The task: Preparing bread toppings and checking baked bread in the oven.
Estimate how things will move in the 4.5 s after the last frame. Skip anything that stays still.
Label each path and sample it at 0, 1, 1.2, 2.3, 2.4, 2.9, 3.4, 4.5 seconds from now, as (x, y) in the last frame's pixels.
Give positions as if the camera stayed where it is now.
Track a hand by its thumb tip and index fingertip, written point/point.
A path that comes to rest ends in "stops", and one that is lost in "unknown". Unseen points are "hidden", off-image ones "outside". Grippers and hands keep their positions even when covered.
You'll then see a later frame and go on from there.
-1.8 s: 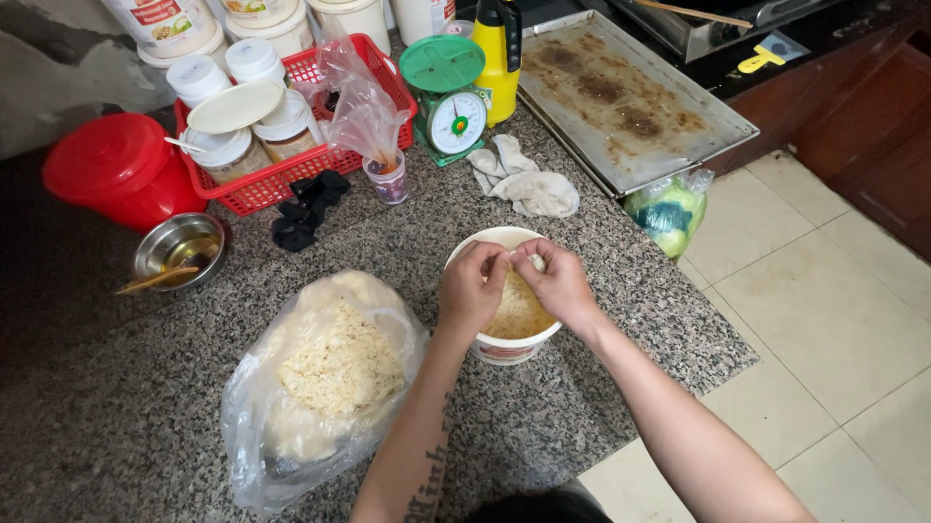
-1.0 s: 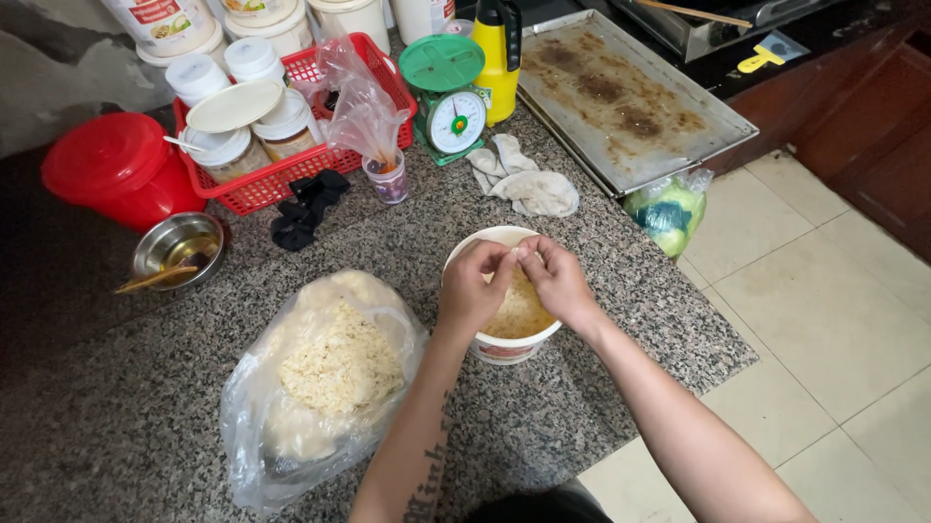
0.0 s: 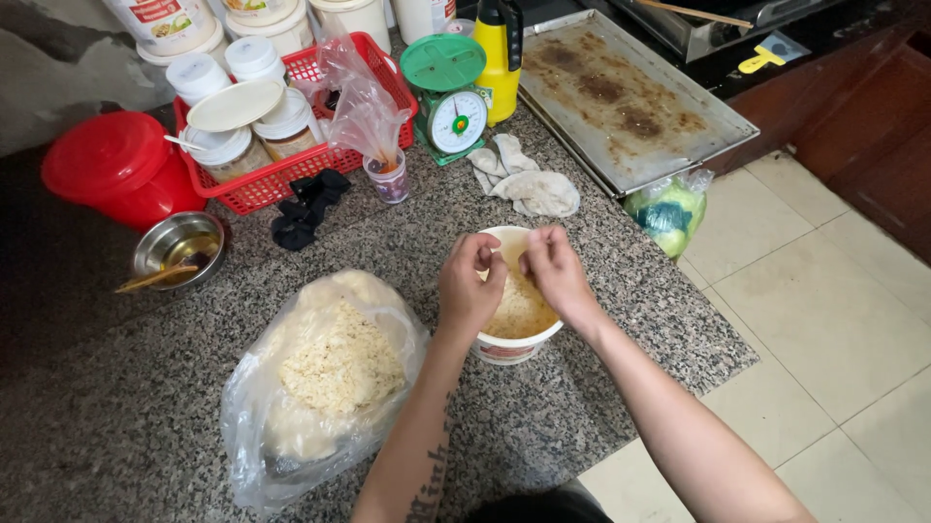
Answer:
clump of pale shredded meat: (500, 251) (512, 251) (525, 251) (518, 258) (515, 258) (532, 261) (525, 255) (516, 258)
right hand: (531, 239)/(527, 245) (526, 247)/(513, 242) (533, 243)/(520, 240) (518, 259)/(515, 261) stops

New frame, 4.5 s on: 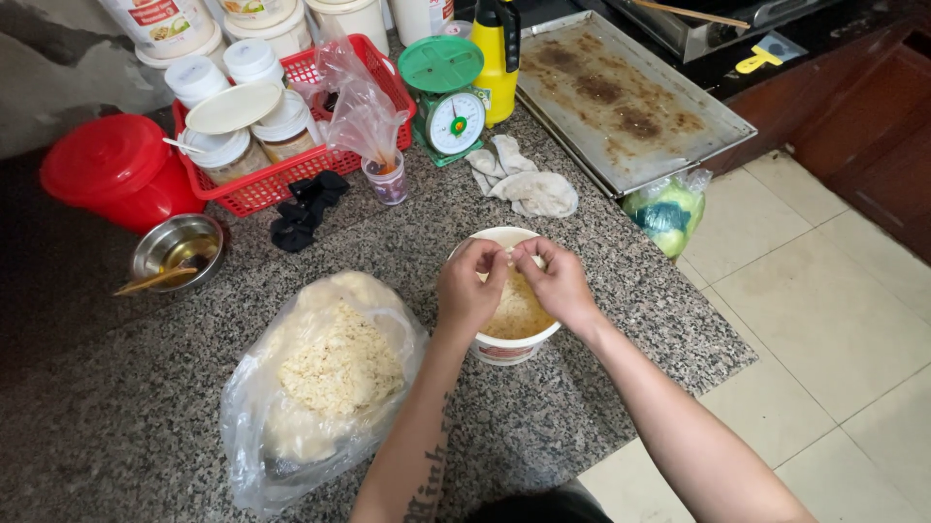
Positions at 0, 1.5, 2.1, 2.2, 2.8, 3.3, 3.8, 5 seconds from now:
clump of pale shredded meat: (515, 257) (531, 266) (530, 262) (530, 265) (538, 261) (517, 263) (505, 276) (515, 256)
left hand: (503, 252)/(497, 253) (506, 263)/(498, 264) (501, 259)/(496, 257) (501, 260)/(497, 259) (496, 256)/(489, 252) (508, 261)/(504, 259) (516, 267)/(512, 259) (491, 255)/(489, 256)
right hand: (517, 254)/(515, 255) (511, 265)/(510, 259) (515, 257)/(510, 259) (511, 261)/(509, 261) (516, 258)/(522, 248) (524, 258)/(514, 236) (527, 254)/(514, 234) (522, 254)/(521, 256)

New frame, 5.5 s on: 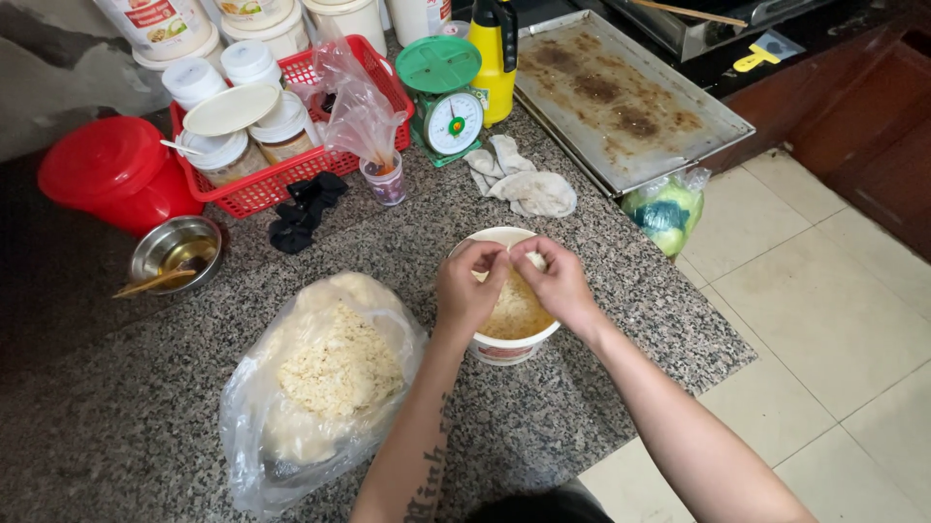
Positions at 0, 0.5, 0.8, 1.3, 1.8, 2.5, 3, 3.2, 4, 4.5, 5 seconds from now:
left hand: (503, 257)/(502, 253) (507, 256)/(503, 255) (505, 259)/(500, 256) (502, 261)/(496, 259) (501, 258)/(498, 257) (498, 252)/(493, 254) (487, 247)/(485, 253) (496, 252)/(489, 251) (495, 249)/(492, 249) stops

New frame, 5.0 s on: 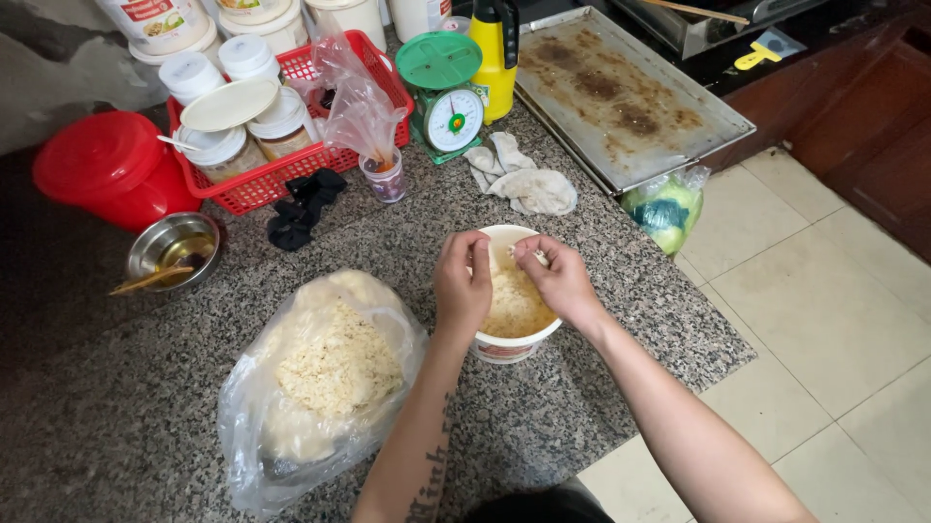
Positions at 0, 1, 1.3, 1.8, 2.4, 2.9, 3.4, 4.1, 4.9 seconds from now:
clump of pale shredded meat: (515, 251) (514, 253) (527, 254) (535, 248) (507, 268) (527, 248) stops
left hand: (490, 244)/(490, 242) (506, 254)/(501, 254) (504, 252)/(501, 249) (486, 244)/(485, 249) (518, 263)/(514, 251) (497, 245)/(497, 244) (498, 246)/(497, 245) (500, 249)/(497, 250) (498, 251)/(496, 255)
right hand: (516, 253)/(513, 254) (517, 250)/(517, 254) (514, 253)/(513, 252) (527, 243)/(525, 244) (529, 253)/(517, 233) (535, 249)/(522, 230) (531, 245)/(518, 241) (520, 251)/(515, 253) (526, 245)/(523, 250)

